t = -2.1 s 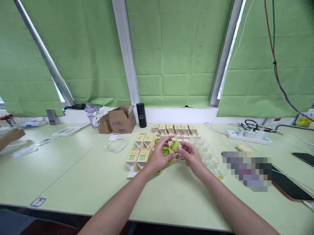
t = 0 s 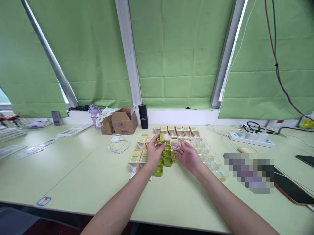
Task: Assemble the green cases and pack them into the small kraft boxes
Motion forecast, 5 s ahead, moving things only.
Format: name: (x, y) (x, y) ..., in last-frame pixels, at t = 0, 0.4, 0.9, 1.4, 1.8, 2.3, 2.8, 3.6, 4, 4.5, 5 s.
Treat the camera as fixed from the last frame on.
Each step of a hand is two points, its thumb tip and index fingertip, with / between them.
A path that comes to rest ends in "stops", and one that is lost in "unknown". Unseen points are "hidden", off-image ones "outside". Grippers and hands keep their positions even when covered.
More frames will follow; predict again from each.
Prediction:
green case lid with white insert: (163, 137) (163, 138) (164, 138) (163, 138) (163, 138) (167, 140) (170, 143) (173, 141) stops
left hand: (167, 142)/(161, 133) (168, 142)/(162, 133) (168, 143)/(162, 134) (169, 143)/(162, 134) (168, 143)/(162, 134) (170, 146)/(167, 135) (173, 150)/(170, 137) (172, 147)/(168, 136) (171, 145)/(168, 137) (170, 144)/(169, 139) (171, 144)/(170, 140)
right hand: (180, 142)/(180, 141) (181, 142)/(181, 144) (183, 142)/(179, 141) (176, 149)/(179, 140) (174, 150)/(178, 142) (181, 143)/(179, 143) (181, 143)/(179, 144) (181, 144)/(180, 144) (178, 147)/(179, 143) (175, 151)/(178, 145) (176, 150)/(179, 143)

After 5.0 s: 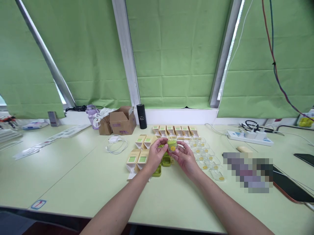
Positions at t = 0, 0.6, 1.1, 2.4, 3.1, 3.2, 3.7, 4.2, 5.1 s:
green case lid with white insert: (172, 142) (173, 143) (173, 142) (173, 142) (173, 147) (173, 149) (179, 166) stops
clear plastic case shell: (172, 148) (173, 146) (174, 145) (175, 145) (176, 149) (176, 151) (179, 170) (179, 172) (179, 174)
left hand: (170, 144)/(168, 140) (173, 151)/(171, 140) (172, 152)/(170, 139) (172, 147)/(169, 138) (173, 154)/(172, 143) (174, 157)/(174, 145) (182, 178)/(182, 166) (183, 179)/(184, 163) (161, 139)/(159, 142)
right hand: (175, 150)/(178, 143) (174, 149)/(176, 139) (177, 146)/(176, 137) (179, 146)/(182, 139) (185, 142)/(187, 137) (188, 142)/(189, 137) (189, 141)/(189, 138) (188, 141)/(188, 139) (187, 142)/(185, 140)

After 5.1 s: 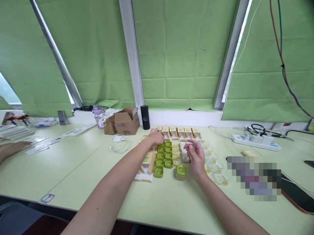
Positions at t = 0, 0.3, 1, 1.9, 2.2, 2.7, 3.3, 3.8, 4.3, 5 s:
small kraft box with green label: (158, 130) (159, 130) (158, 121) (187, 137) (184, 139) (172, 148) (174, 149) (169, 140) (172, 138) (174, 141)
left hand: (164, 140)/(161, 143) (161, 142)/(161, 144) (156, 132)/(160, 125) (166, 157)/(172, 148) (175, 148)/(174, 133) (172, 149)/(171, 141) (171, 150)/(171, 145) (173, 149)/(167, 138) (168, 142)/(162, 134) (169, 143)/(166, 138)
right hand: (189, 144)/(188, 142) (189, 144)/(187, 142) (187, 143)/(185, 142) (186, 142)/(185, 138) (182, 147)/(183, 140) (183, 149)/(184, 136) (184, 147)/(179, 139) (184, 151)/(184, 139) (184, 153)/(181, 141) (183, 152)/(178, 144)

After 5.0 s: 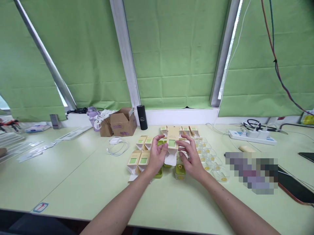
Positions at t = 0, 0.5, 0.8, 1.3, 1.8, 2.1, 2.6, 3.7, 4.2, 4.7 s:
left hand: (167, 142)/(164, 137) (168, 146)/(167, 137) (173, 151)/(172, 140) (172, 150)/(172, 141) (172, 149)/(171, 141) (172, 149)/(171, 142) (173, 150)/(172, 142) (179, 160)/(173, 137) (175, 153)/(170, 139) (173, 151)/(169, 140)

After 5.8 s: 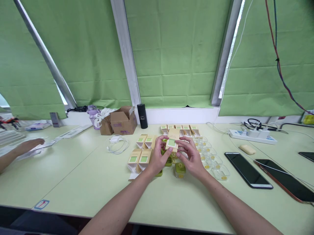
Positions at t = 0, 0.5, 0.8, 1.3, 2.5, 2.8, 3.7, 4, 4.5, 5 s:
small kraft box with green label: (173, 140) (173, 140) (174, 140) (174, 140) (174, 140) (174, 140) (173, 137) (172, 134) (168, 138) (169, 138)

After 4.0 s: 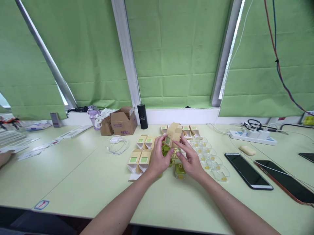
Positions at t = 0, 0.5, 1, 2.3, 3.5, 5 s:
green case lid with white insert: (180, 168) (180, 168) (180, 168) (188, 166) (188, 166) (181, 153)
clear plastic case shell: (180, 175) (180, 175) (180, 175) (188, 172) (188, 172) (177, 157)
small kraft box with green label: (173, 134) (168, 139) (169, 139) (176, 170) (176, 172) (176, 173)
left hand: (173, 148)/(168, 136) (171, 145)/(167, 137) (170, 144)/(165, 138) (172, 177)/(170, 165) (169, 159)/(173, 157) (165, 165)/(172, 152)
right hand: (177, 152)/(173, 142) (179, 154)/(177, 138) (179, 153)/(175, 141) (189, 172)/(185, 165) (189, 172)/(186, 166) (184, 158)/(179, 147)

